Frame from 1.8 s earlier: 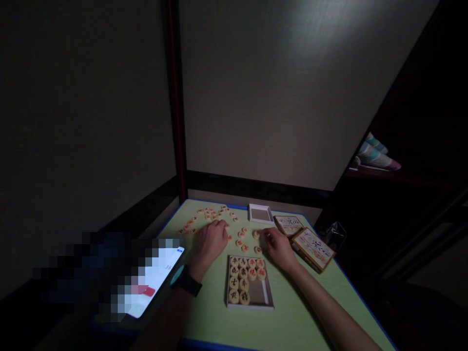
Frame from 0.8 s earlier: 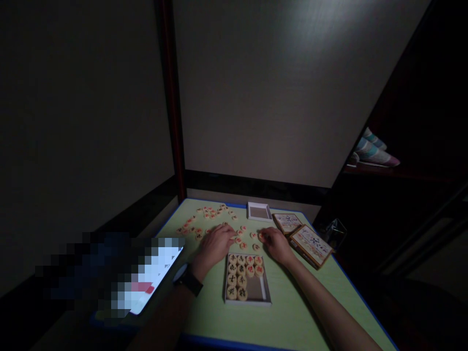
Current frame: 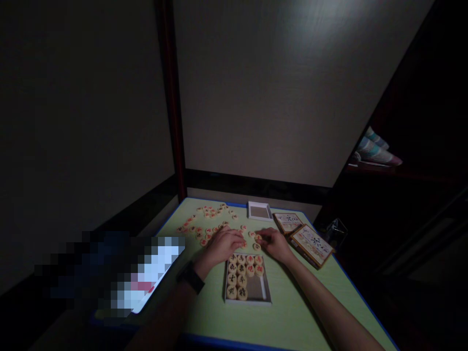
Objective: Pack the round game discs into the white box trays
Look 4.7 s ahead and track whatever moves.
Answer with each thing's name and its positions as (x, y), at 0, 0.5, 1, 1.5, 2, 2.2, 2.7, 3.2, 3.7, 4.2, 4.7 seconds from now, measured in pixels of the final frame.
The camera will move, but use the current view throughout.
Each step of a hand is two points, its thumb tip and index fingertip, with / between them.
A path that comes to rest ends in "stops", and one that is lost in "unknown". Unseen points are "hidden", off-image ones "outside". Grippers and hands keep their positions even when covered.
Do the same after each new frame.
round wooden disc with red character: (252, 233) (250, 233) (250, 232) (252, 287) (254, 287) (254, 288) (251, 288) (255, 284) (254, 286) (251, 280) (250, 283)
round wooden disc with red character: (258, 238) (256, 234) (254, 256) (251, 292) (250, 293) (249, 291) hidden hidden hidden hidden hidden
left hand: (242, 243)/(246, 246) (239, 237)/(243, 240) (238, 234)/(241, 239) (240, 235)/(241, 240) (239, 235)/(240, 242) (240, 235)/(240, 241) (239, 236)/(240, 241) (239, 235)/(240, 242) (239, 234)/(241, 240) (239, 234)/(240, 240) (230, 226)/(232, 232)
right hand: (257, 240)/(254, 235) (251, 236)/(250, 232) (254, 235)/(250, 232) (260, 289)/(246, 289) (258, 295)/(252, 299) (254, 297)/(256, 302) (261, 289)/(254, 288) (266, 288)/(258, 283) (265, 291)/(251, 274) (259, 286)/(255, 280) (258, 276)/(258, 276)

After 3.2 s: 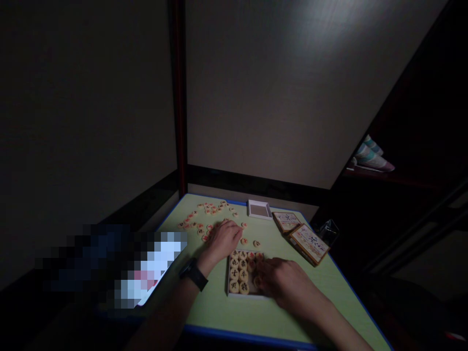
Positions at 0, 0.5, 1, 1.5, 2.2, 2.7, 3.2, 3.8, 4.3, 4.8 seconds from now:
round wooden disc with dark character: (256, 243) (256, 243) (256, 243) (256, 243) (256, 243) (256, 243) (256, 243) (255, 243) (241, 225) hidden
left hand: (240, 232)/(240, 238) (240, 231)/(241, 237) (240, 231)/(241, 237) (231, 223)/(233, 228) (232, 233)/(232, 235) (234, 235)/(237, 237) (228, 231)/(232, 231) (220, 226)/(222, 224) (228, 226)/(231, 227) (233, 228)/(231, 222)
right hand: (266, 282)/(259, 278) (265, 286)/(252, 270) (259, 281)/(254, 276) (258, 272)/(259, 271) (247, 240)/(240, 237) (246, 238)/(240, 233) (259, 227)/(256, 225) (261, 247)/(259, 247) (243, 232)/(240, 231) (235, 226)/(229, 226)

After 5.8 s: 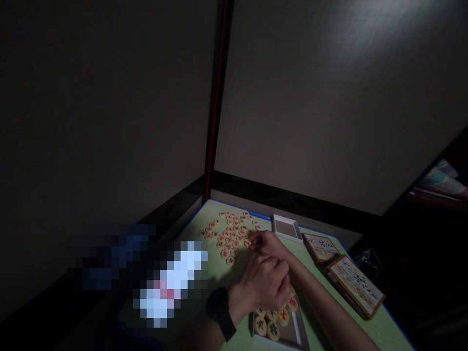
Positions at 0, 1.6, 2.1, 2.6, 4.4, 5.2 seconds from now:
left hand: (283, 278)/(283, 278) (274, 261)/(275, 266) (281, 270)/(280, 274) (287, 274)/(283, 276) (286, 286)/(289, 287) (277, 268)/(278, 273)

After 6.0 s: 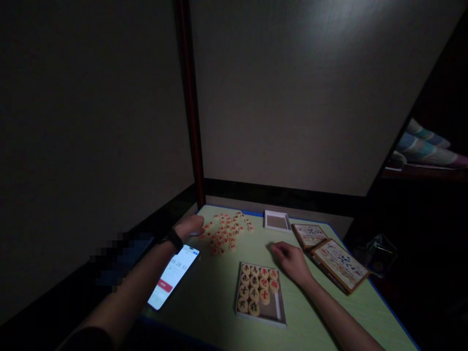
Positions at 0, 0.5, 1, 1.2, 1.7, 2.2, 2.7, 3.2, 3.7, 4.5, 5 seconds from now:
round wooden disc with red character: hidden hidden hidden hidden hidden hidden hidden hidden (253, 234) (266, 242) (269, 247)
left hand: (200, 230)/(200, 230) (202, 228)/(201, 231) (192, 238)/(196, 236) (197, 235)/(202, 233) (211, 235)/(213, 240) (218, 233)/(218, 235) (217, 236)/(219, 239) (218, 238)/(223, 238) (249, 235)/(253, 232) (265, 246)/(268, 239) (271, 255)/(272, 246)
right hand: (272, 246)/(270, 251) (271, 247)/(269, 253) (270, 247)/(270, 254) (270, 247)/(269, 254) (270, 247)/(269, 255) (269, 248)/(269, 255) (270, 248)/(270, 256) (270, 248)/(270, 256) (269, 242)/(268, 240) (275, 239)/(277, 240) unknown

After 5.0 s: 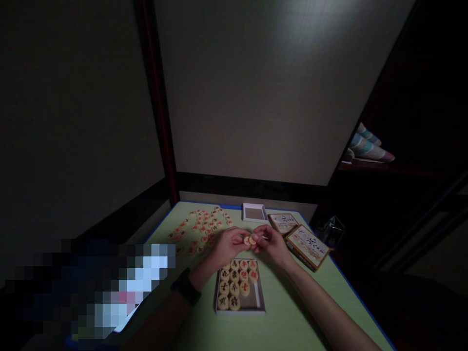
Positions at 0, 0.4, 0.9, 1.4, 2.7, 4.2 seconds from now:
round wooden disc with red character: (248, 240) (249, 242) (248, 242) (251, 253) (257, 286) (257, 285)
round wooden disc with red character: (254, 239) (251, 245) (249, 245) (251, 256) (257, 291) hidden
left hand: (251, 247)/(251, 238) (253, 248)/(250, 239) (254, 250)/(245, 235) (254, 262)/(250, 241) (241, 234)/(241, 238) (202, 244)/(204, 237)

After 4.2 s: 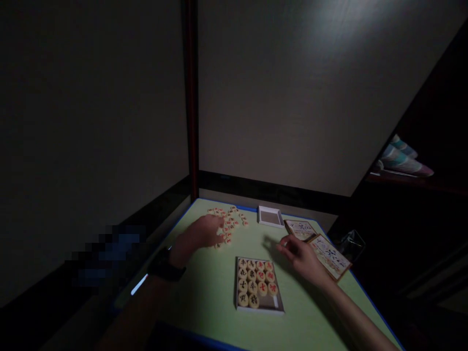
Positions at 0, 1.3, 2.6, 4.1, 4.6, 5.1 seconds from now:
round wooden game disc: hidden hidden hidden (228, 240) (230, 237) (244, 236)
left hand: (221, 241)/(223, 234) (187, 231)/(187, 230) (209, 248)/(214, 245) (217, 212)/(223, 220) stops
right hand: (278, 247)/(280, 251) (276, 251)/(277, 258) (276, 252)/(277, 258) (232, 245)/(229, 241) (230, 239)/(231, 235) (232, 236)/(229, 235)

